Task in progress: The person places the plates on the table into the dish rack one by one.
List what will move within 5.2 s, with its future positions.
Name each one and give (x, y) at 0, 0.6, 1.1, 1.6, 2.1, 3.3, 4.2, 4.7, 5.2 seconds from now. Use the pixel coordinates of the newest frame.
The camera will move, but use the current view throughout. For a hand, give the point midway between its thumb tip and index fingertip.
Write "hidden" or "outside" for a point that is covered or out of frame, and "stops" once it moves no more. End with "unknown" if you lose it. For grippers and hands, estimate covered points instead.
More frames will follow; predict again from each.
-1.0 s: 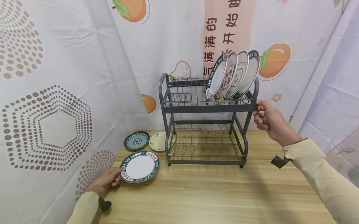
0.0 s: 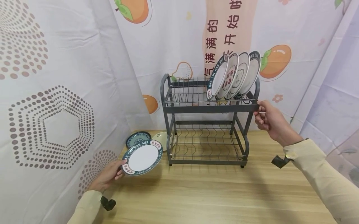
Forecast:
white plate with teal lettered rim: (142, 157) (151, 156) (153, 155) (157, 155) (161, 155) (169, 156) (179, 157) (190, 160) (197, 161)
left hand: (122, 166) (131, 163) (134, 162) (137, 161) (140, 161) (148, 160) (158, 159) (168, 161) (175, 161)
right hand: (258, 107) (258, 107) (257, 107) (257, 108) (257, 107) (257, 119) (245, 139) (238, 145) (231, 152)

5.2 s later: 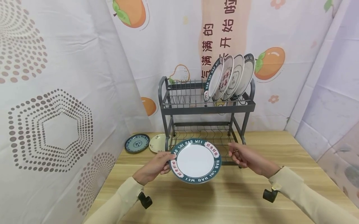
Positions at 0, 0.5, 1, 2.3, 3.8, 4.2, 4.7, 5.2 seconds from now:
white plate with teal lettered rim: (195, 161) (199, 161) (202, 160) (214, 155) (223, 146) (223, 140) (223, 130) (222, 116)
left hand: (174, 162) (178, 162) (180, 161) (163, 128) (160, 111) stops
right hand: (229, 151) (226, 156) (227, 161) (235, 157) (244, 143) (245, 137) (246, 126) (248, 114)

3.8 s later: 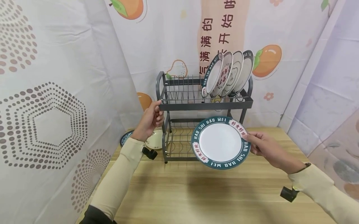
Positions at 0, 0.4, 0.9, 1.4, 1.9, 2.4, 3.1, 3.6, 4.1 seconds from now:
white plate with teal lettered rim: (221, 142) (221, 137) (222, 127) (222, 113) (223, 92) (223, 77) (219, 65) (215, 65) (209, 64)
right hand: (242, 140) (244, 135) (245, 124) (248, 111) (249, 93) (249, 79) (243, 69) (236, 65) (226, 64)

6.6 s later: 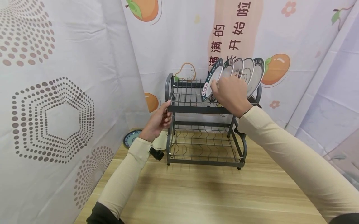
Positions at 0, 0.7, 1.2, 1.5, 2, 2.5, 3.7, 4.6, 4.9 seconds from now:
left hand: (167, 109) (167, 109) (168, 110) (167, 110) (167, 110) (167, 110) (136, 136) (128, 146) (128, 148)
right hand: (220, 85) (238, 94) (258, 106) (265, 111) (259, 113) stops

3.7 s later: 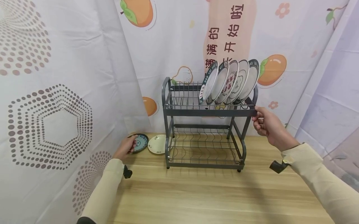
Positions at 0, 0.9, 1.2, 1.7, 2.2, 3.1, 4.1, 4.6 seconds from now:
small blue floral plate: (137, 143) (138, 141) (138, 141) (138, 141) (137, 140) (133, 140) (134, 135) (139, 137)
left hand: (134, 140) (127, 151) (126, 153) (126, 154) (126, 154) (123, 151) stops

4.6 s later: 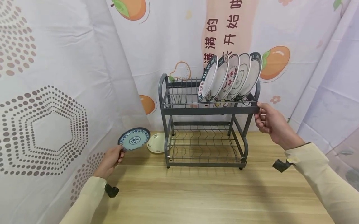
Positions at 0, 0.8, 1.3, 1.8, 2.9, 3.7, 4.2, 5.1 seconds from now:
small blue floral plate: (134, 139) (138, 147) (142, 150) (149, 153) (166, 157) (179, 156) (188, 159) (196, 163)
left hand: (121, 150) (120, 157) (125, 160) (130, 161) (147, 162) (160, 162) (169, 164) (171, 159)
right hand: (258, 109) (258, 110) (258, 110) (258, 109) (256, 120) (228, 155) (213, 165) (215, 167)

